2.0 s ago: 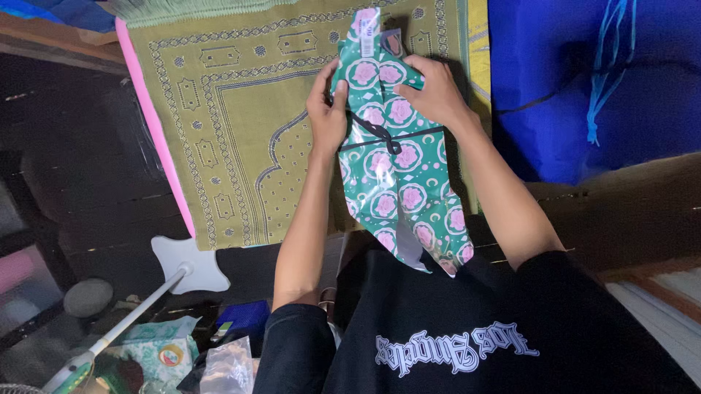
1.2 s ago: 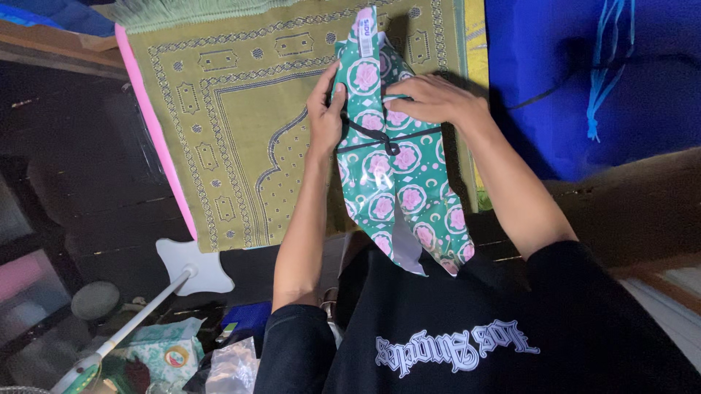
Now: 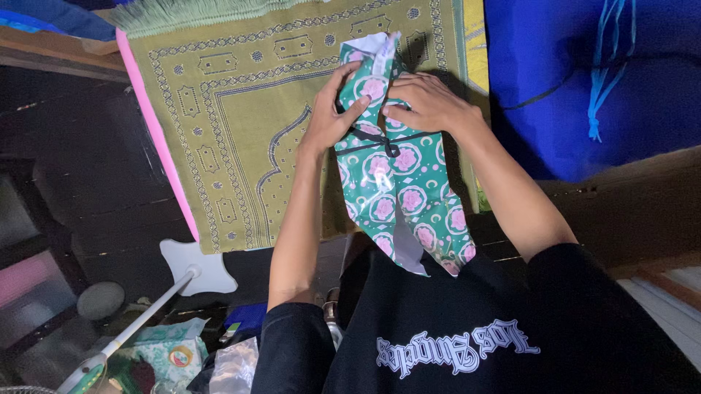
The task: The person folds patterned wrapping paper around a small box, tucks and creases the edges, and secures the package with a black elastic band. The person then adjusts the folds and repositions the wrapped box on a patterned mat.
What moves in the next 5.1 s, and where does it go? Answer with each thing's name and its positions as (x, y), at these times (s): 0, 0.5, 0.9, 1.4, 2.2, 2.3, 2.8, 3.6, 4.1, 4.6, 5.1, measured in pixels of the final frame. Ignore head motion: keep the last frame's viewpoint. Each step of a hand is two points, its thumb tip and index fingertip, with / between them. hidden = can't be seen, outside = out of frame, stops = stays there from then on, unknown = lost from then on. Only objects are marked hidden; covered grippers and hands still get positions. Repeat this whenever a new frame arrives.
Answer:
left hand: (365, 102)/(356, 70) (364, 102)/(352, 60) (372, 112)/(374, 85) (365, 103)/(364, 79) (340, 79)/(339, 59) (336, 79)/(336, 59) (336, 80)/(338, 61) (334, 80)/(334, 61) (336, 80)/(336, 60) stops
right hand: (388, 112)/(386, 102) (385, 112)/(391, 104) (389, 117)/(381, 103) (385, 114)/(384, 97) (402, 48)/(402, 51) (410, 42)/(402, 51) (394, 69)/(385, 58) (383, 52)/(401, 35) (383, 54)/(383, 46) (406, 75)/(398, 91) (401, 77)/(405, 95)

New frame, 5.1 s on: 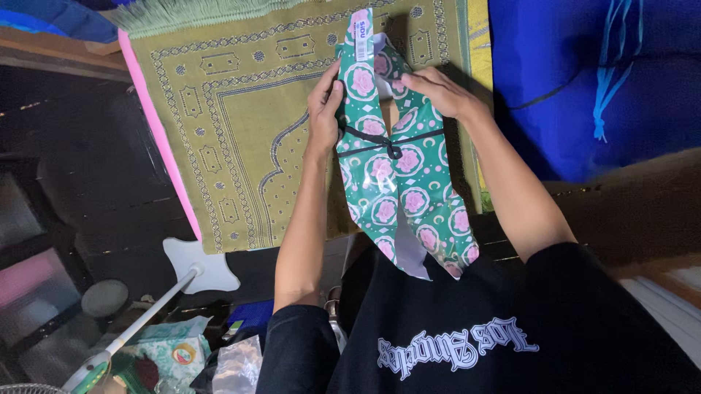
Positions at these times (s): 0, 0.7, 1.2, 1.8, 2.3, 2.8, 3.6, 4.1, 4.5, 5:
left hand: (341, 82)/(343, 59) (343, 83)/(350, 63) (344, 91)/(348, 68) (337, 89)/(341, 67) (337, 87)/(342, 67) (335, 86)/(341, 65) (336, 84)/(352, 71) (329, 87)/(352, 63) (346, 90)/(353, 108) (351, 89)/(369, 94)
right hand: (404, 78)/(409, 96) (403, 88)/(413, 99) (402, 92)/(391, 80) (406, 94)/(398, 94) (403, 106)/(391, 84) (400, 106)/(388, 69) (396, 118)/(387, 94) (397, 72)/(385, 91) (394, 70)/(381, 94) (390, 78)/(379, 97)

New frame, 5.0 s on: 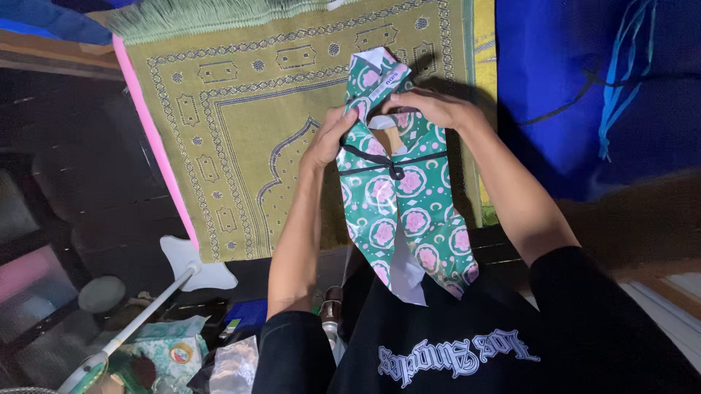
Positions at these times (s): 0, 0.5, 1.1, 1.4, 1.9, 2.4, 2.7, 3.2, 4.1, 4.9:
left hand: (355, 110)/(371, 113) (352, 107)/(366, 118) (346, 102)/(364, 110) (345, 103)/(366, 112) (347, 104)/(366, 114) (358, 112)/(373, 109) (373, 128)/(374, 111) (376, 128)/(375, 112) (369, 132)/(376, 118) (380, 105)/(371, 104)
right hand: (394, 98)/(382, 115) (394, 123)/(389, 108) (382, 92)/(388, 88) (378, 100)/(384, 90) (397, 86)/(390, 74) (396, 106)/(401, 95) (394, 108)/(401, 96) (392, 108)/(407, 63) (392, 112)/(393, 83) (394, 90)/(406, 101)

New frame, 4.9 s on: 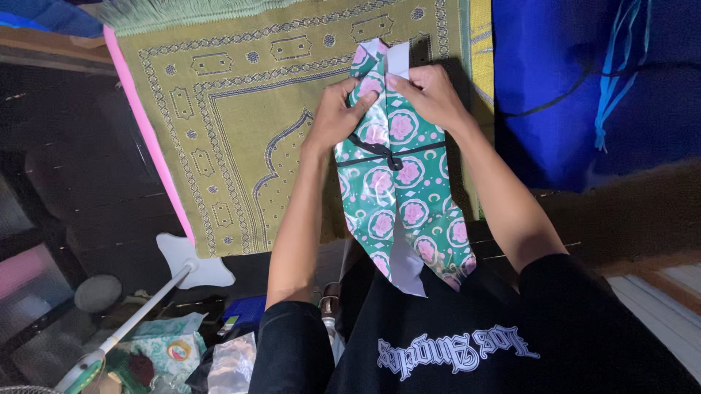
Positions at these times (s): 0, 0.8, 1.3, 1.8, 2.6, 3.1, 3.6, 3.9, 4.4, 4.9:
left hand: (376, 96)/(367, 96) (370, 102)/(352, 87) (362, 93)/(369, 79) (387, 113)/(373, 116) (366, 86)/(363, 72) (351, 103)/(359, 80) (363, 96)/(353, 93) (352, 111)/(352, 96) (363, 100)/(361, 88) (374, 106)/(378, 109)
right hand: (390, 81)/(403, 92) (390, 96)/(399, 72) (393, 100)/(380, 106) (393, 102)/(411, 112) (378, 134)/(383, 112) stops

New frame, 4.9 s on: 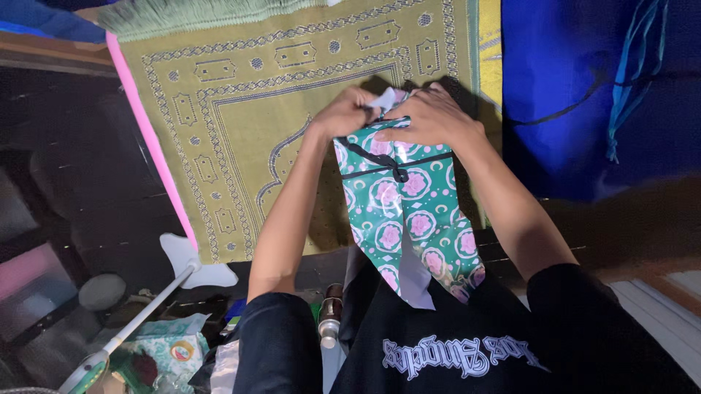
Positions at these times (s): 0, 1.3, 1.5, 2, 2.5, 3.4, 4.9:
box wrapped in green and pink patterned paper with a black band: (399, 175) (395, 177) (396, 176) (395, 178) (394, 178) (392, 174) (420, 136)
left hand: (377, 115)/(381, 117) (381, 159)/(387, 118) (378, 157)/(381, 121) (394, 171)/(399, 116) (391, 163)/(365, 130) (317, 119)/(356, 124) (329, 112)/(338, 102)
right hand: (380, 145)/(388, 121) (380, 140)/(409, 123) (381, 138)/(385, 109) (384, 129)/(392, 117) (376, 138)/(393, 119) (434, 95)/(406, 109) (440, 102)/(436, 108)

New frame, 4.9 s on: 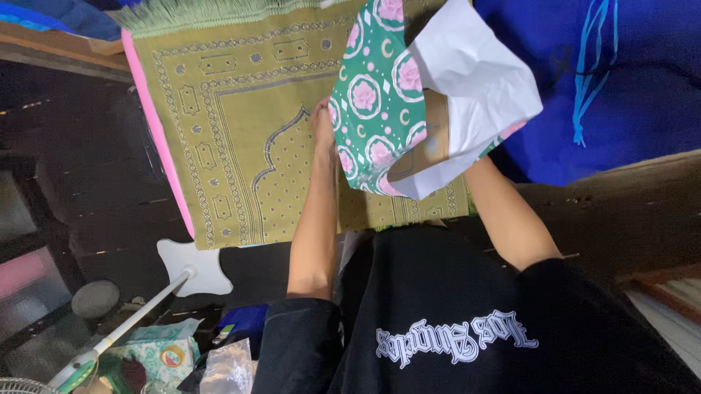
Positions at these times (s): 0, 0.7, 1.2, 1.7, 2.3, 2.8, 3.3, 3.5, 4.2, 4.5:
box wrapped in green and pink patterned paper with a black band: (414, 129) (420, 117) (421, 116) (422, 117) (420, 114) (438, 119) (433, 123) (430, 110) (433, 119) (426, 122)
left hand: (329, 103)/(339, 96) (328, 111)/(353, 93) (341, 109)/(333, 79) (351, 108)/(339, 84) (349, 113)/(336, 89) (418, 162)/(409, 121) (357, 162)/(348, 119) (368, 168)/(346, 119) (512, 162)/(513, 153) (531, 134)/(497, 131)
right hand: (432, 99)/(429, 106) (434, 100)/(428, 103) (464, 89)/(449, 87) (460, 92)/(440, 86) (464, 93)/(440, 82) (507, 97)/(484, 75) (525, 92)/(501, 69) (526, 94)/(504, 68) (489, 114)/(469, 101) (468, 124)/(461, 99)

